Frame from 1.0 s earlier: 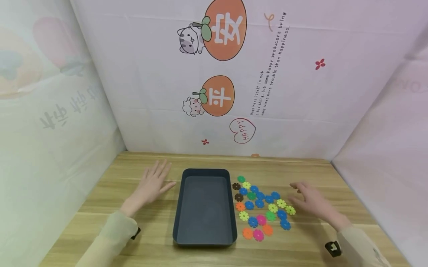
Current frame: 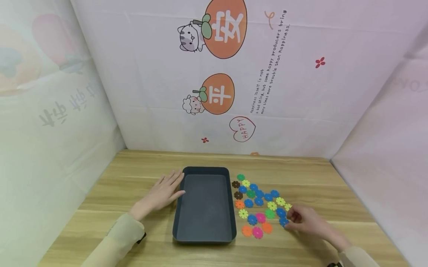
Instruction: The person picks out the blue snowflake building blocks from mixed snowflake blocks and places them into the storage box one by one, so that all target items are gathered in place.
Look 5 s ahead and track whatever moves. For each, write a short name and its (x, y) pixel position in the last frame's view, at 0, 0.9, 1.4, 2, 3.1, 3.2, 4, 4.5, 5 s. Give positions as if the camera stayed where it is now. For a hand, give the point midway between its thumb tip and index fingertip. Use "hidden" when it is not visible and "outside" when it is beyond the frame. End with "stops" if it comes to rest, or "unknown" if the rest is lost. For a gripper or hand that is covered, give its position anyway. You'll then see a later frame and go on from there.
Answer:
blue snowflake block: (284, 222) (284, 222) (282, 221) (278, 221) (228, 204) (222, 204) (195, 216) (190, 221) (190, 223)
right hand: (290, 224) (289, 223) (289, 222) (285, 218) (235, 203) (230, 203) (203, 213) (198, 219) (198, 221)

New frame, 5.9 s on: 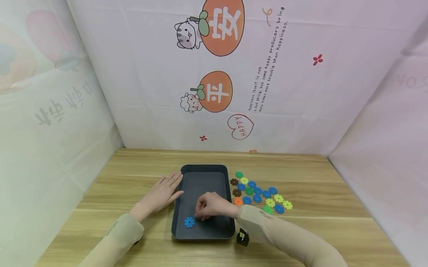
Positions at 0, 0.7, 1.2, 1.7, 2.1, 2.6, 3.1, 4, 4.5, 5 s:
blue snowflake block: (280, 209) (280, 209) (280, 209) (280, 209) (280, 209) (278, 208) (279, 209) (278, 210) (262, 203) (234, 196)
right hand: (200, 216) (226, 202) (251, 200) (273, 202) (283, 206) (284, 211) (284, 211) (285, 208) (269, 202) (241, 195)

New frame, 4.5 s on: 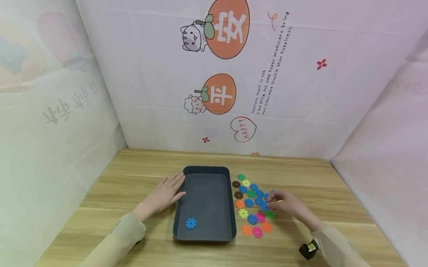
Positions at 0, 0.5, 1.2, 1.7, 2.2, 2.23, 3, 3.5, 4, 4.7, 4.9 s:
blue snowflake block: (264, 205) (236, 198) (205, 203) (195, 207) (194, 208) (194, 208) (192, 211) stops
right hand: (271, 205) (243, 197) (212, 201) (203, 205) (201, 205) (200, 206) (199, 208) (200, 207) (198, 207) (206, 199) (217, 193)

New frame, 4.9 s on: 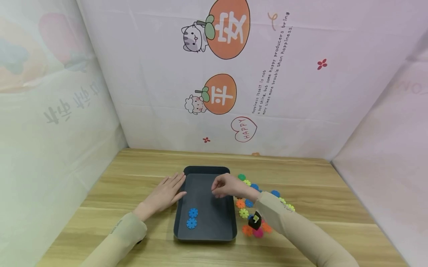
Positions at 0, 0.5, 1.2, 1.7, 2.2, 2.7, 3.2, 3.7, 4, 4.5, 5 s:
blue snowflake block: (276, 194) (276, 194) (276, 194) (274, 193) (275, 192) (276, 191) (273, 189) (255, 183) (242, 184) (219, 186) (202, 195)
right hand: (217, 193) (248, 185) (279, 188) (283, 193) (282, 195) (283, 193) (280, 188) (262, 183) (249, 182) (226, 184) (208, 193)

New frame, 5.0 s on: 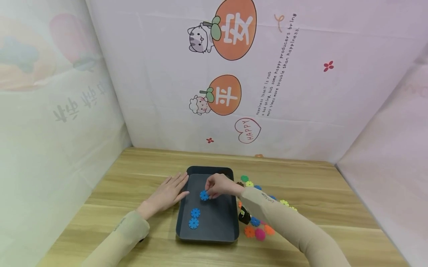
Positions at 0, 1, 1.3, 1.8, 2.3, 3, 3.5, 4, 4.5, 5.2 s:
blue snowflake block: (205, 195) (197, 201) stops
right hand: (211, 193) (203, 199) (202, 200) (203, 200) (204, 201) (215, 188) (244, 182) (264, 185) (276, 195) (277, 200)

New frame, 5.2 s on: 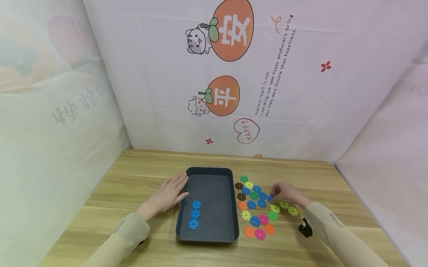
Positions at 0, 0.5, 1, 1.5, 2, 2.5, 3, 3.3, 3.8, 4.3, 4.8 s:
blue snowflake block: (271, 198) (270, 198) (270, 197) (268, 197) (256, 190) (234, 184) (212, 188) (203, 190) (198, 194) stops
right hand: (276, 200) (276, 200) (276, 199) (274, 195) (262, 187) (242, 182) (219, 185) (210, 188) (204, 191) stops

